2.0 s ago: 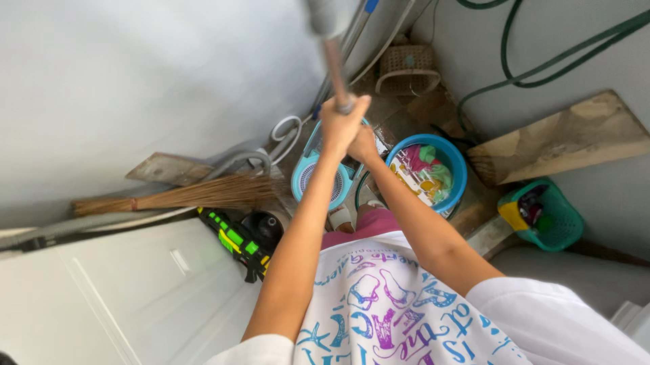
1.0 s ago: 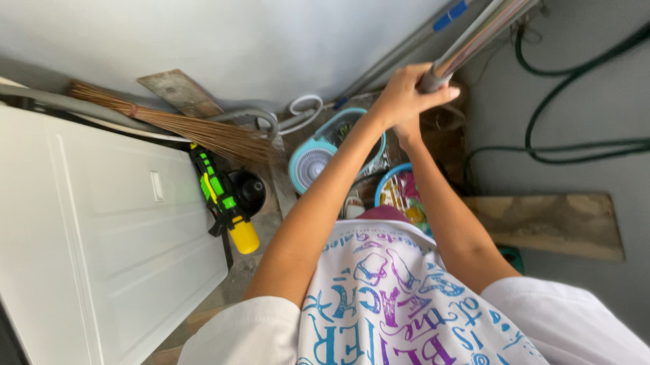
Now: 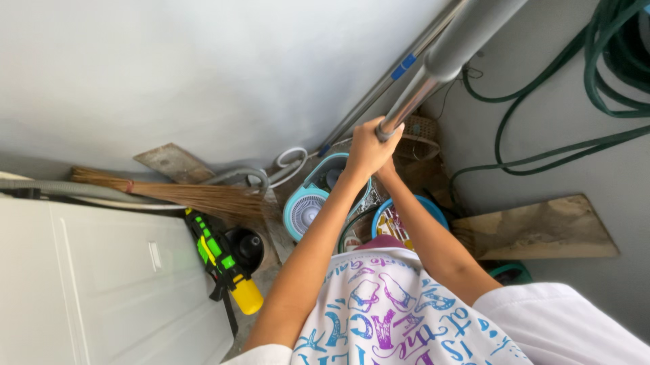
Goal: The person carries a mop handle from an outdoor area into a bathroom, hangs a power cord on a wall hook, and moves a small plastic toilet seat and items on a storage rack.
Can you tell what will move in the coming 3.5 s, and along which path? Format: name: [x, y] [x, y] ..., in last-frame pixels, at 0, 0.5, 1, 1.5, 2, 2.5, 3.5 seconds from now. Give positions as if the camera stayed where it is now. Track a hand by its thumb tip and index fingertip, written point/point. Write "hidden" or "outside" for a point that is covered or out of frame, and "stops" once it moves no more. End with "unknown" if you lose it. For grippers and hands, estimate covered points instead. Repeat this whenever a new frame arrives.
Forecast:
spin mop with steel handle and gray grip: [394, 119] [398, 108] [371, 101] [391, 103] [404, 105] [402, 101] [405, 80]
left hand: [403, 126]/[393, 135] [405, 119]/[392, 131] [372, 123]/[363, 117] [391, 124]/[382, 117] [406, 123]/[393, 117] [405, 116]/[400, 99] [429, 78]/[407, 100]
right hand: [364, 144]/[367, 135] [361, 144]/[365, 133] [345, 136]/[354, 128] [351, 130]/[362, 114] [359, 137]/[369, 123] [364, 132]/[372, 116] [360, 120]/[366, 119]

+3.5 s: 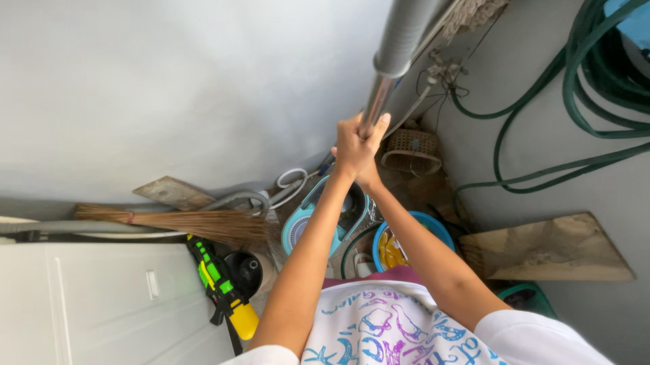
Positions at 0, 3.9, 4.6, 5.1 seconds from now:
spin mop with steel handle and gray grip: [372, 116] hidden [356, 142] [357, 140]
left hand: [387, 118]/[369, 138] [401, 144]/[388, 149] [377, 154]/[361, 162] [370, 146]/[364, 154]
right hand: [335, 153]/[342, 151] [343, 152]/[351, 154] [333, 173]/[337, 159] [336, 167]/[339, 161]

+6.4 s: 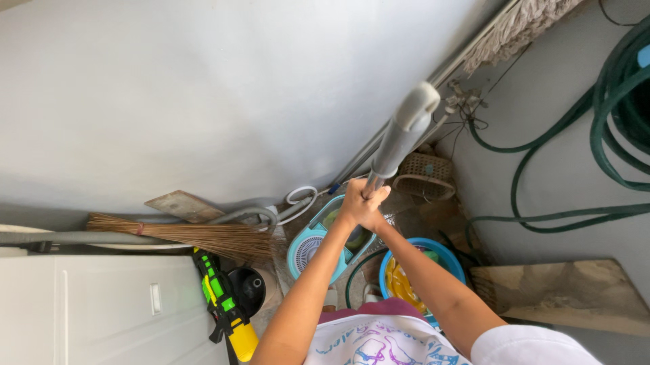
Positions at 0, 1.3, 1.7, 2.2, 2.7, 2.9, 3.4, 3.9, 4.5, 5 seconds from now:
spin mop with steel handle and gray grip: [374, 185] [360, 188] [366, 206] [363, 185] [358, 197] [364, 207] [353, 180] [357, 179] [350, 169] [364, 166]
left hand: [386, 190]/[374, 200] [373, 189]/[365, 197] [373, 204]/[366, 205] [378, 182]/[370, 187] [377, 199]/[369, 205] [376, 208]/[371, 209] [366, 182]/[360, 169] [369, 181]/[370, 163] [368, 160]/[360, 157] [353, 182]/[336, 155]
right hand: [347, 208]/[346, 200] [343, 213]/[346, 205] [345, 219]/[344, 209] [345, 207]/[345, 201] [344, 214]/[343, 207] [345, 220]/[344, 211] [336, 204]/[341, 177] [342, 188]/[343, 176] [338, 191]/[338, 174] [347, 170]/[347, 175]

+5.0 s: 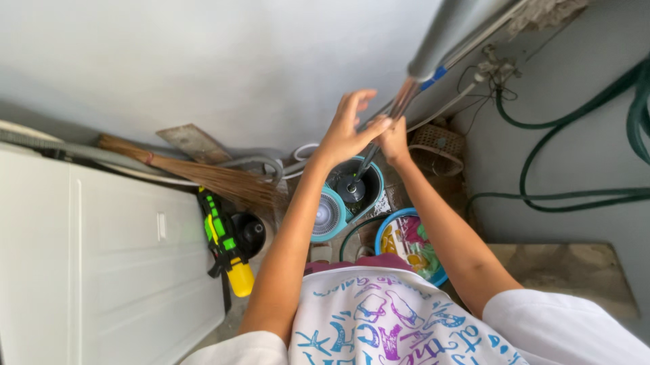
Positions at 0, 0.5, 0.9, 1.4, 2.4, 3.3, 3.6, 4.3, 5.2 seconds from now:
spin mop with steel handle and gray grip: [392, 117] [410, 126] [397, 131] [403, 116] [416, 102] [419, 150] [398, 122] [414, 117] [413, 115]
left hand: [384, 125]/[371, 95] [333, 157]/[332, 149] [326, 173]/[323, 165] [321, 162]/[318, 153] [316, 163]/[313, 154] [320, 166]/[322, 157] [309, 160]/[311, 150] [321, 154]/[323, 143] [336, 157]/[337, 145]
right hand: [374, 119]/[373, 124] [402, 120]/[403, 131] [382, 125]/[384, 141] [393, 99]/[402, 116] [415, 82]/[416, 92] [412, 136]/[415, 147] [390, 106]/[395, 115] [413, 104]/[417, 111] [399, 104]/[401, 122]

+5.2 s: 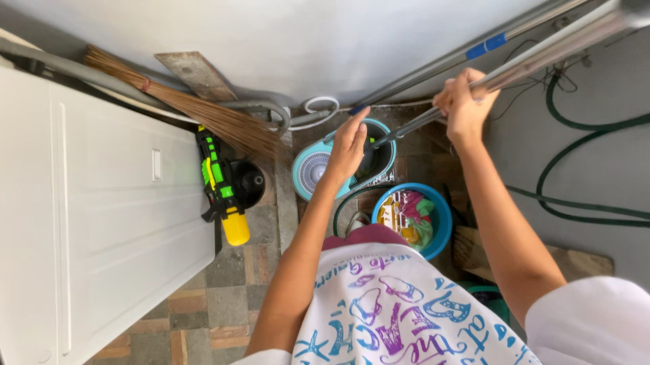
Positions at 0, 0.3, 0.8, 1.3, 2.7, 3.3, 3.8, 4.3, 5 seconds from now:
spin mop with steel handle and gray grip: [467, 94] [447, 99] [457, 121] [479, 89] [525, 106] [432, 140] [416, 171] [401, 168] [391, 131]
left hand: [364, 128]/[367, 113] [375, 129]/[379, 114] [371, 133]/[372, 117] [373, 118]/[376, 103] [406, 153]/[416, 129] [431, 167]/[426, 126] [385, 178]/[376, 169] [376, 187]/[367, 170] [373, 146]/[366, 128]
right hand: [454, 78]/[450, 101] [438, 82]/[440, 98] [451, 103]/[449, 119] [479, 66]/[478, 83] [567, 50]/[547, 86] unknown

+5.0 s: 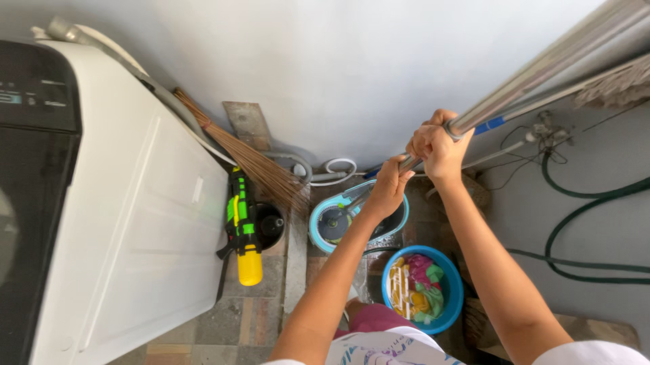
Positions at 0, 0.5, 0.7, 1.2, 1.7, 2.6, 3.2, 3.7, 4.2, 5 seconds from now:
spin mop with steel handle and gray grip: [432, 144] [384, 125] [379, 130] [377, 153] [396, 142] outside outside outside outside outside
left hand: [409, 164]/[403, 151] [379, 151]/[374, 147] [379, 148]/[375, 144] [375, 169]/[370, 164] [385, 170]/[381, 145] outside outside outside outside outside
right hand: [431, 123]/[443, 136] [385, 94]/[397, 104] unknown

